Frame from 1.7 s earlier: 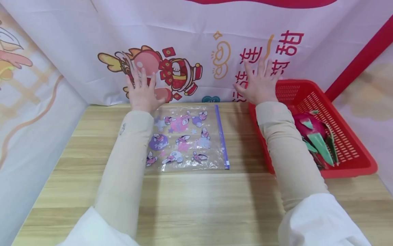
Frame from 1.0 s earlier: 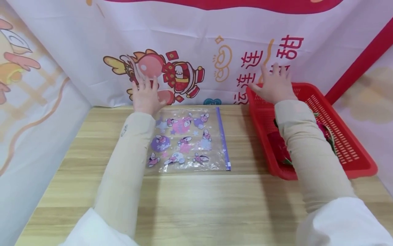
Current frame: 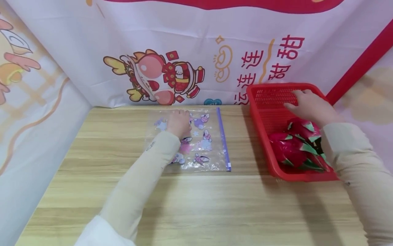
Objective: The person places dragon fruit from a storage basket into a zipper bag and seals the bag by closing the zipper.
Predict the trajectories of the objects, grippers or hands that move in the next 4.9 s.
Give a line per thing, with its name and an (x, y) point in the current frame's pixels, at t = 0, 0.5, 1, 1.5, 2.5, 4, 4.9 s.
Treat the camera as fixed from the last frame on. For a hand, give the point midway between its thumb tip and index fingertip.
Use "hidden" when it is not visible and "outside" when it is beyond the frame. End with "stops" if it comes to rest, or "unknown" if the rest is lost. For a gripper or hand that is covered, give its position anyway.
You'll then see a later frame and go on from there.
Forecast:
left hand: (186, 120) (198, 128) (215, 130) (224, 131) (230, 138) (220, 139) (215, 136)
right hand: (283, 100) (315, 112) unknown

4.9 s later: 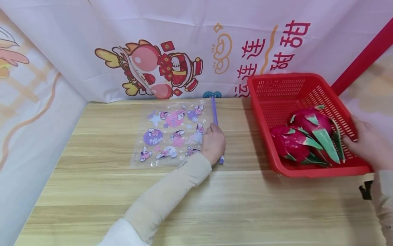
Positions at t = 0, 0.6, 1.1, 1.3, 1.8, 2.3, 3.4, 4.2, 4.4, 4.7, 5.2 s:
clear zipper bag with cartoon print: (178, 133) (176, 130) (173, 129) (172, 129) (174, 127) (171, 124) (180, 122) stops
left hand: (214, 131) (213, 128) (209, 128) (210, 127) (212, 127) (210, 122) (217, 118) (217, 123) stops

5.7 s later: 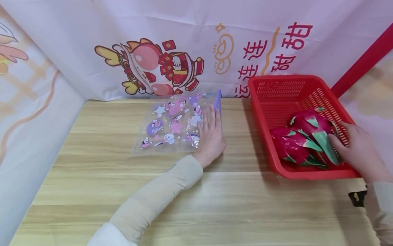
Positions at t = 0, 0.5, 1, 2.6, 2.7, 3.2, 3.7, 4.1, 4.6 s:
pink dragon fruit: (313, 126) (313, 126) (313, 126) (314, 127) (314, 127) (314, 128) (317, 126) (320, 123) (325, 119)
right hand: (330, 127) (322, 129) (320, 130) (322, 130) (322, 130) (325, 130) (326, 129) (330, 127) (336, 126)

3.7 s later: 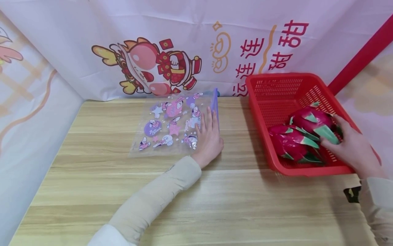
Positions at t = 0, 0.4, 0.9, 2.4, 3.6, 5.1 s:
clear zipper bag with cartoon print: (176, 124) (176, 124) (175, 122) (171, 122) (169, 122) (166, 122)
pink dragon fruit: (314, 123) (317, 121) (322, 116) (322, 107) (269, 105) (226, 117)
left hand: (214, 124) (214, 124) (212, 121) (207, 118) (206, 120) (202, 117)
right hand: (323, 126) (327, 124) (333, 123) (333, 114) (279, 115) (235, 122)

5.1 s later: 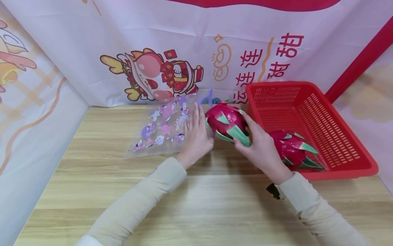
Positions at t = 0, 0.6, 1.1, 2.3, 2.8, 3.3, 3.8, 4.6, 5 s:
pink dragon fruit: (227, 122) (216, 125) (211, 125) (209, 126) (208, 125) (205, 125) (200, 122) (195, 120) (189, 119)
left hand: (204, 122) (198, 125) (202, 126) (205, 126) (201, 126) (200, 124) (199, 124) (196, 123) (195, 123)
right hand: (235, 127) (222, 131) (214, 132) (211, 130) (214, 129) (212, 129) (208, 125) (212, 125) (211, 122)

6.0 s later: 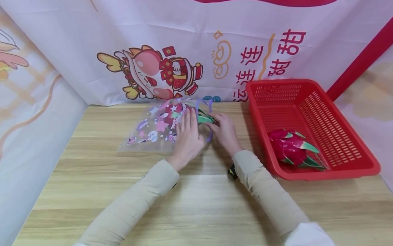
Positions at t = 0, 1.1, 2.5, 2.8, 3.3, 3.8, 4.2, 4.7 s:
right hand: (203, 119) (211, 114) (296, 139) (291, 147) stops

